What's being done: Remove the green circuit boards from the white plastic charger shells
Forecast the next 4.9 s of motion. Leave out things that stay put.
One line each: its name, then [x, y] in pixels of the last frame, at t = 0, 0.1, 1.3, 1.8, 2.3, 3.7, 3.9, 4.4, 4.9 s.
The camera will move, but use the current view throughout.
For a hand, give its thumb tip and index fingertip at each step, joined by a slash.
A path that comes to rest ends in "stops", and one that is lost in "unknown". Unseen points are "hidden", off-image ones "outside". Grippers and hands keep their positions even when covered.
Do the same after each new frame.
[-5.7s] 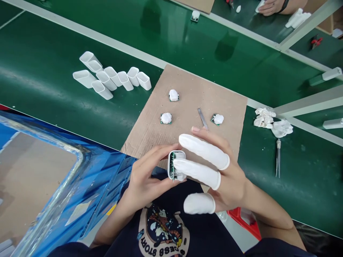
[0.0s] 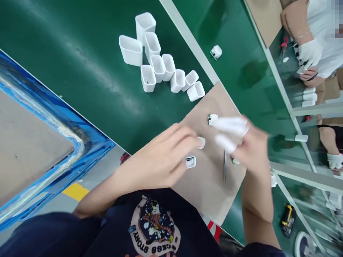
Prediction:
white charger shell with circuit board inside: [190, 163] [190, 163] outside outside outside outside outside outside outside
left hand: [182, 156]/[202, 146] [178, 158]/[193, 141] [213, 230]/[238, 233] [220, 249]/[242, 248] outside [208, 241]/[233, 247] [214, 253]/[234, 252] outside [211, 247]/[238, 254]
right hand: [213, 129]/[209, 124] [225, 94]/[223, 90] outside unknown

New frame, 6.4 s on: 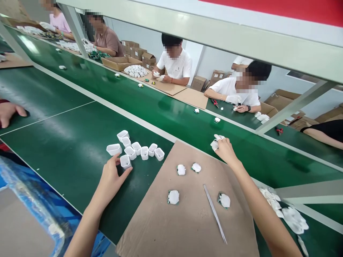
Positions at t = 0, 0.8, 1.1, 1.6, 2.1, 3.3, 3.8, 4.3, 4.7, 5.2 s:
white charger shell with circuit board inside: [215, 144] outside stops
white plastic charger shell: [125, 162] [171, 245] outside outside outside outside outside outside outside outside
green circuit board with white top: [196, 168] outside outside outside outside outside outside outside outside outside
left hand: [131, 166]/[123, 155] [167, 249]/[176, 218] outside/[188, 248] outside/[189, 256] outside/[187, 252] outside outside outside outside outside
right hand: [212, 147]/[210, 140] outside/[193, 247] outside outside outside unknown

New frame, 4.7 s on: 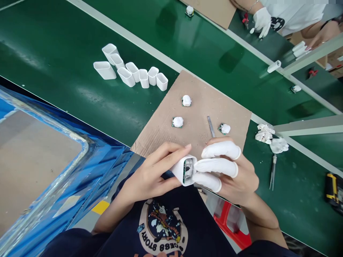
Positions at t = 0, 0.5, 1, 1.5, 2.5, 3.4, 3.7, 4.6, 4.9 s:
white plastic charger shell: [185, 170] [186, 170] [185, 169] [180, 179] [180, 167] [170, 141] [182, 141] [189, 202] outside
green circuit board with white top: [188, 171] [188, 171] [190, 168] [186, 180] [187, 168] [171, 141] [184, 142] [190, 202] outside
left hand: [186, 176]/[193, 145] [179, 166]/[194, 152] [187, 177]/[195, 144] [184, 198]/[205, 163] [183, 179]/[193, 144] [170, 145]/[174, 124] [182, 147]/[186, 129] [187, 204]/[199, 192] outside
right hand: [195, 171]/[199, 168] [187, 178]/[192, 146] [214, 153]/[217, 150] [197, 175]/[198, 182] [186, 180]/[188, 187] [281, 149]/[287, 151] [274, 149]/[281, 151] [239, 164]/[235, 162] [236, 171]/[225, 172]

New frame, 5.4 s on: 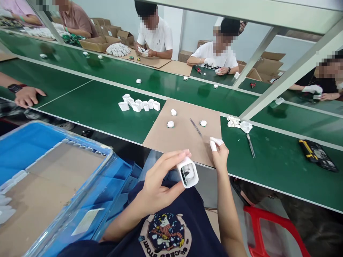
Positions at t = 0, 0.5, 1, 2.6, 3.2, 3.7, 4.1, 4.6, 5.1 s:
white plastic charger shell: [188, 173] [189, 181] [191, 193] [190, 158] [193, 148] [207, 130] [215, 119] [224, 106] [224, 106]
green circuit board with white top: [188, 173] [193, 180] [191, 191] [192, 150] hidden hidden hidden hidden hidden
green circuit board with white top: [138, 81] [138, 81] [138, 81] [138, 81] [138, 81] [138, 81] [138, 81] [168, 89] [177, 122]
left hand: [185, 179]/[186, 155] [192, 194]/[188, 149] [187, 207]/[188, 157] [188, 156]/[181, 135] [187, 138]/[181, 124] [126, 93]/[153, 85] unknown
right hand: [211, 141]/[210, 140] [261, 229]/[220, 150] [244, 208]/[219, 165] [204, 188]/[193, 164] unknown

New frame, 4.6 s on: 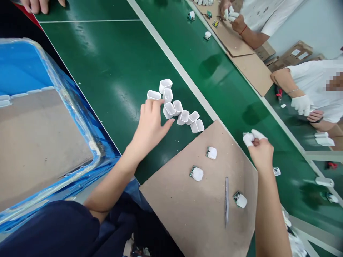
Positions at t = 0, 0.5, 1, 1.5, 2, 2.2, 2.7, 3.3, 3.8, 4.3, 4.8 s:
white plastic charger shell: [169, 110] [171, 110] [182, 164] outside outside outside outside outside outside outside outside
green circuit board with white top: [248, 137] [223, 232] [222, 240] outside outside outside outside outside outside outside outside
left hand: [171, 119]/[168, 103] [174, 116]/[167, 105] [187, 177]/[188, 155] outside outside/[223, 256] outside/[225, 256] outside/[222, 252] outside outside outside outside
right hand: [246, 136]/[249, 134] [204, 219]/[215, 198] [208, 217]/[206, 204] outside outside outside outside outside outside outside outside

